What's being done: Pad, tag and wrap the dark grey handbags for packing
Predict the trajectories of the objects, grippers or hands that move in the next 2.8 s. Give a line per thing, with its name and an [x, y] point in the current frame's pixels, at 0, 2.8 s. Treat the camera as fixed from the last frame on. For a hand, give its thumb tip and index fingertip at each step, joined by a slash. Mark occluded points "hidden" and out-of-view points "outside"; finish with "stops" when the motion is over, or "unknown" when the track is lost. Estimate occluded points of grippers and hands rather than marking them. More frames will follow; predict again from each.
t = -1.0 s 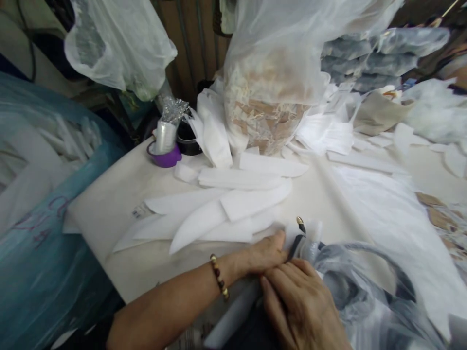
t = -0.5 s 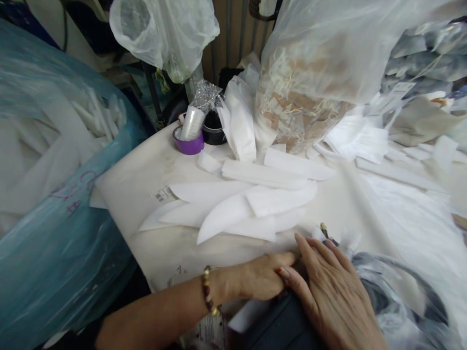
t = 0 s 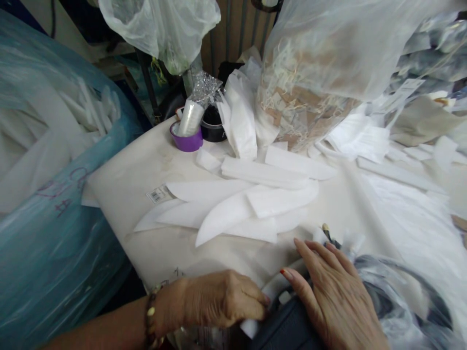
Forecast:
dark grey handbag with wrapped handles: [369, 316] outside
right hand: [287, 273]/[297, 244] [330, 267]/[314, 263]

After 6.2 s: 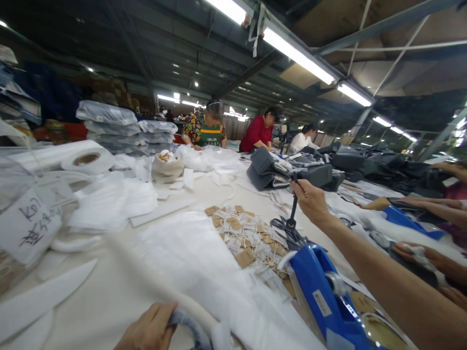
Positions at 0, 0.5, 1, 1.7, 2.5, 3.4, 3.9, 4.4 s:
grey leather strap tag: [294, 206] [214, 257] [192, 262] [183, 270] [190, 278] [188, 267] [177, 279] [156, 301]
right hand: [292, 186]/[291, 191] [232, 241]/[226, 239] [196, 282]/[181, 281] [177, 315]/[173, 315] [201, 251]/[195, 249] [189, 269]/[178, 256] unknown

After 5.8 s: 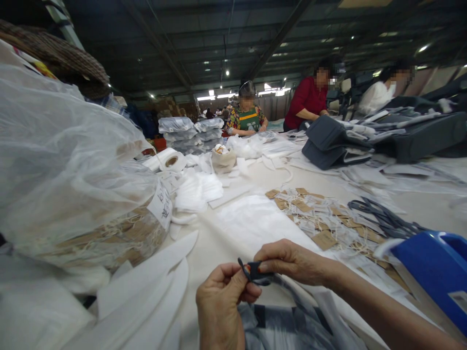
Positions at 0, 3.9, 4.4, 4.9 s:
dark grey handbag with wrapped handles: [277, 335] hidden outside outside
grey leather strap tag: [252, 271] [276, 232] [271, 262] [290, 280]
right hand: [258, 268]/[255, 277] [250, 242]/[266, 255] unknown

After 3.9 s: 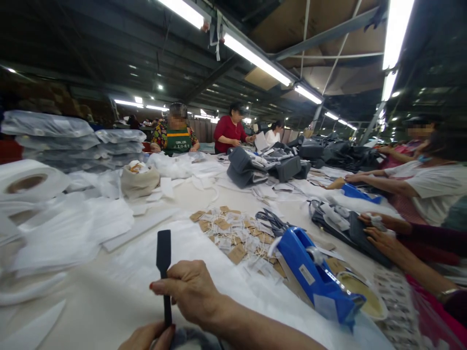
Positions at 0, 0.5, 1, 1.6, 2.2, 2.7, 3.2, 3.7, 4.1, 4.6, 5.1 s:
grey leather strap tag: [165, 272] [160, 310] [167, 325] [158, 304] [154, 313] [116, 338] stops
brown paper hang tag with string: hidden hidden hidden hidden [264, 203] [218, 233] [186, 260] [182, 261] [189, 279] [196, 291] [171, 316]

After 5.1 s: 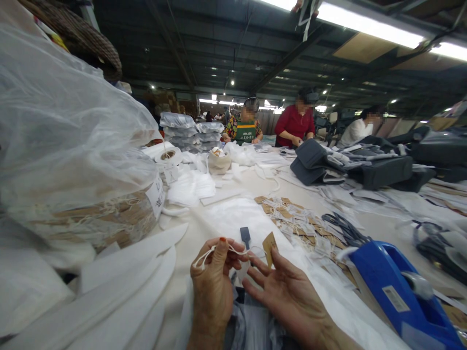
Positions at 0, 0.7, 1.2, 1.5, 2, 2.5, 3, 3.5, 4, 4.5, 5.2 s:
dark grey handbag with wrapped handles: [250, 329] [250, 329] [250, 329] [250, 329] [250, 329] [250, 329] [272, 324] [268, 324] [266, 323] [257, 316] [257, 316]
brown paper hang tag with string: [270, 249] [265, 255] [287, 255] [275, 278] [276, 268] [282, 280] [305, 286] [305, 286] [285, 244] [285, 237] [275, 263]
left hand: [228, 240]/[230, 248] [220, 243]/[225, 251] [235, 240]/[232, 249] [265, 258]/[262, 256] [264, 258]/[262, 255] [257, 252]/[253, 251] [251, 288]/[262, 272] [259, 278]/[266, 285] [255, 274]/[259, 280] [265, 265]/[263, 277] [255, 256]/[259, 255]
right hand: [270, 249]/[261, 249] [266, 254]/[256, 253] [288, 260]/[292, 259] [290, 266]/[291, 244] [277, 257]/[277, 268] [268, 256]/[267, 271] [271, 271]/[272, 279] [265, 281]/[264, 287] [268, 265]/[267, 275] [272, 255]/[270, 257] [278, 271]/[269, 258]

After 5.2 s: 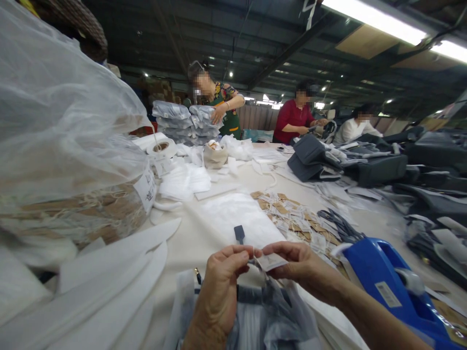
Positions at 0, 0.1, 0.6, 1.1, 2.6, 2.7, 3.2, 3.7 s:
dark grey handbag with wrapped handles: [250, 321] [250, 321] [250, 321] [250, 321] [250, 321] [250, 321] [251, 342] outside
brown paper hang tag with string: [271, 262] [272, 251] [268, 247] [259, 258] [252, 255] [257, 253] [262, 238] [274, 250]
left hand: [251, 254]/[254, 253] [248, 255]/[253, 251] [248, 251]/[251, 248] [251, 253]/[246, 242] [253, 256]/[240, 250] [255, 256]/[243, 248] [248, 270]/[260, 269] [255, 268]/[258, 267]
right hand: [275, 270]/[265, 256] [270, 259]/[264, 255] [271, 241]/[267, 253] [256, 252]/[260, 267] [260, 260]/[256, 266] [261, 254]/[258, 263] [264, 247]/[268, 257] outside/[331, 347]

